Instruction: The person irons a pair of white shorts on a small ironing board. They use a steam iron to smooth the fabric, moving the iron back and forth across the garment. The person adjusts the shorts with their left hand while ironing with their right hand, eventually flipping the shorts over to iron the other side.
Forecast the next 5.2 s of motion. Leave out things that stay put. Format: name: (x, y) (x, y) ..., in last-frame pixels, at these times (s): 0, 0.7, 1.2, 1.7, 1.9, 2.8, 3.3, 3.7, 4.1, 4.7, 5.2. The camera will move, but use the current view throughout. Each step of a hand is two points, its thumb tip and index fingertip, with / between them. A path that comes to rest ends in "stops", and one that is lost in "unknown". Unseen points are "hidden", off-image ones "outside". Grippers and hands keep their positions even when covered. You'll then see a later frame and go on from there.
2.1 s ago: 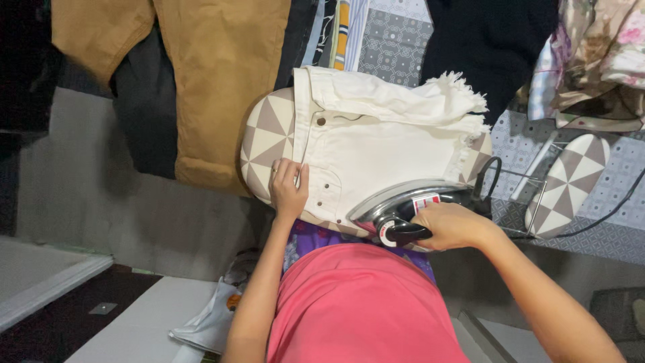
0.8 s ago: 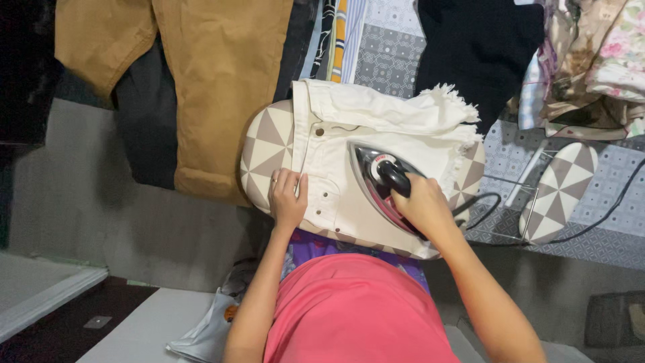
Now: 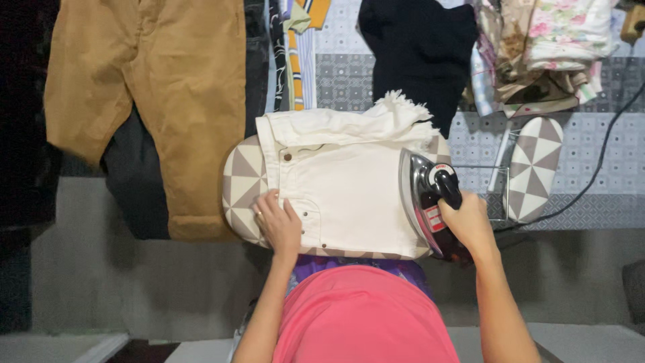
black and chrome iron: (433, 202) (556, 231) (568, 194) (551, 185) (593, 185) (501, 200) (492, 201) (489, 196) (489, 197) (503, 188) (503, 188)
left hand: (286, 201)/(277, 193) (381, 203)/(382, 175) (415, 197)/(419, 179) (425, 195)/(435, 181) (418, 191)/(426, 179) (362, 206)/(366, 195) (363, 206)/(365, 196) (363, 207)/(366, 196) (356, 206)/(358, 193) (300, 218)/(266, 205) (300, 206)/(306, 190)
right hand: (443, 198)/(449, 200) (552, 227)/(550, 243) (558, 185)/(556, 195) (541, 175)/(543, 178) (577, 185)/(580, 187) (483, 195)/(487, 196) (480, 194)/(482, 203) (475, 191)/(478, 197) (487, 201)/(501, 195) (492, 190)/(515, 174) (408, 139)/(419, 127)

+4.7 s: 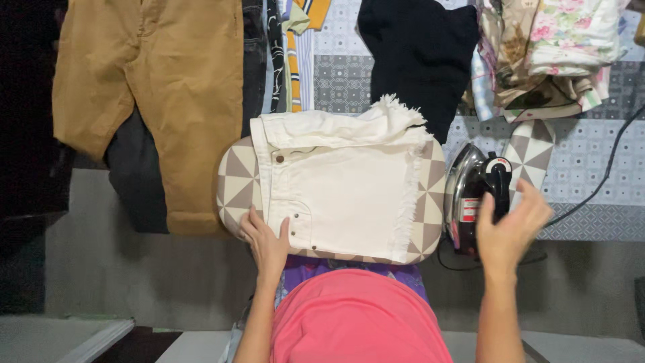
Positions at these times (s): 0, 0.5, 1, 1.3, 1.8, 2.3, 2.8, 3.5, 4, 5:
black and chrome iron: (477, 199) (477, 199) (477, 199) (477, 199) (477, 199) (477, 199) (477, 199) (429, 213) (355, 202) (350, 198)
white frayed denim shorts: (341, 182) (341, 177) (325, 197) (321, 190) (319, 184) (313, 188) stops
left hand: (287, 218)/(254, 205) (285, 207)/(294, 191) (242, 181)/(250, 170) (258, 217)/(260, 205) (230, 211)/(219, 203) (220, 185)/(211, 182) (302, 171)/(299, 156) (323, 148)/(307, 133) (313, 136)/(306, 135) (305, 133)/(302, 130)
right hand: (481, 198)/(505, 184) (400, 142)/(413, 130) (387, 251)/(392, 224) (437, 176)/(439, 173) (406, 119)/(421, 116) (408, 194)/(418, 188) (503, 194)/(519, 192) (432, 215)/(443, 206) (350, 204)/(361, 204) (347, 199)/(361, 196)

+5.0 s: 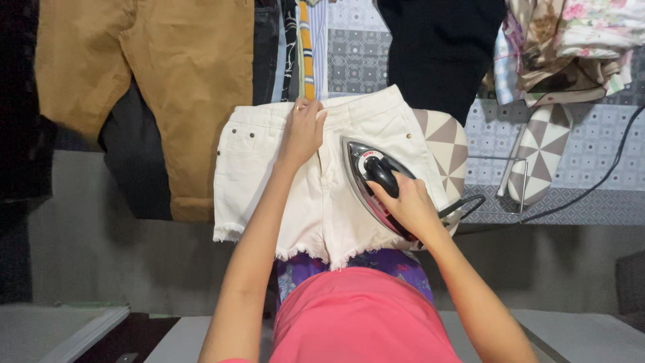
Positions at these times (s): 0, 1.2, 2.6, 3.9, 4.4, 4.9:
black and chrome iron: (380, 185) (408, 192) (378, 200) (371, 198) (375, 192) (401, 194)
left hand: (323, 114)/(319, 111) (322, 109)/(317, 109) (353, 175)/(348, 116) (329, 123)/(321, 121) stops
right hand: (372, 185)/(384, 181) (406, 186)/(420, 182) (368, 200)/(376, 202) (366, 200)/(369, 215) (367, 193)/(378, 193) (392, 191)/(404, 192)

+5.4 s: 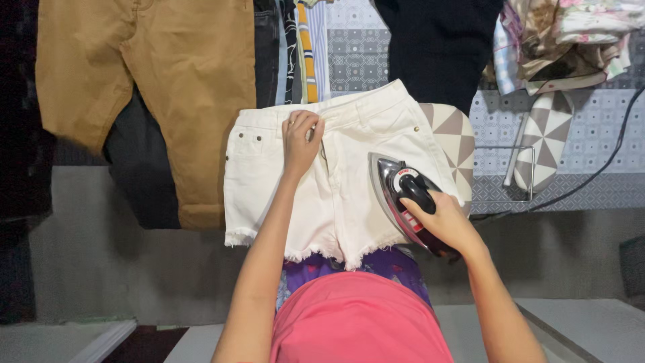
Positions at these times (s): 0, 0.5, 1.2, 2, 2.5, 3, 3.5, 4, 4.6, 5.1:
black and chrome iron: (411, 200) (406, 197) (391, 205) (406, 187) (411, 198) (397, 183) (390, 173) (434, 178) (405, 182) (370, 202)
left hand: (323, 123)/(320, 125) (322, 125)/(319, 127) (322, 126)/(319, 128) (340, 123)/(338, 109) (397, 154)/(404, 155) (357, 155)/(375, 144) (307, 137)/(294, 111) stops
right hand: (403, 202)/(412, 201) (400, 199)/(410, 201) (383, 209)/(391, 213) (399, 184)/(410, 185) (402, 192)/(411, 191) (390, 181)/(397, 182) (384, 170)/(394, 168) (436, 168)/(445, 178) (397, 181)/(405, 185) (366, 200)/(371, 205)

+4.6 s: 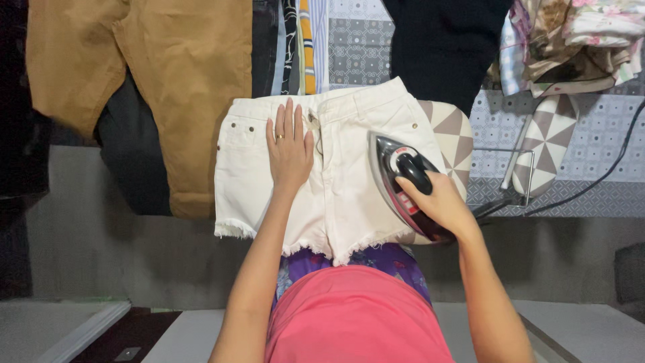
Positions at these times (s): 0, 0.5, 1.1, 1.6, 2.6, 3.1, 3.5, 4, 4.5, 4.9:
black and chrome iron: (409, 185) (372, 203) (378, 240) (380, 234) (421, 208) (385, 179) (397, 187) (384, 202) (396, 195) (409, 185)
left hand: (310, 134)/(298, 107) (312, 134)/(299, 107) (311, 136)/(298, 108) (311, 134)/(298, 107) (339, 110)/(326, 97) (331, 111)/(328, 107) stops
right hand: (400, 183)/(409, 187) (368, 200)/(373, 206) (374, 242)/(383, 261) (375, 231)/(386, 232) (414, 207)/(423, 210) (372, 175)/(385, 182) (385, 187)/(398, 192) (371, 207)/(388, 215) (386, 196)/(401, 199) (401, 181)/(412, 186)

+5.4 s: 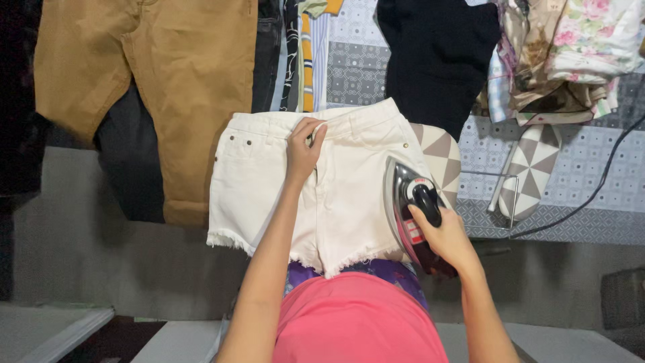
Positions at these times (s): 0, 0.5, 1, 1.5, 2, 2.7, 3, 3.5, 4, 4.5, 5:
black and chrome iron: (418, 212) (414, 215) (384, 203) (380, 206) (378, 193) (373, 220) (378, 236) (364, 246) (358, 245) (363, 229) (381, 205)
right hand: (413, 210)/(422, 219) (405, 214)/(411, 220) (375, 206)/(381, 216) (371, 203)/(381, 206) (366, 190)/(379, 198) (361, 218)/(370, 233) (370, 242)/(378, 242) (357, 249)/(359, 264) (354, 248)/(357, 261) (357, 230)/(367, 233) (373, 199)/(384, 205)

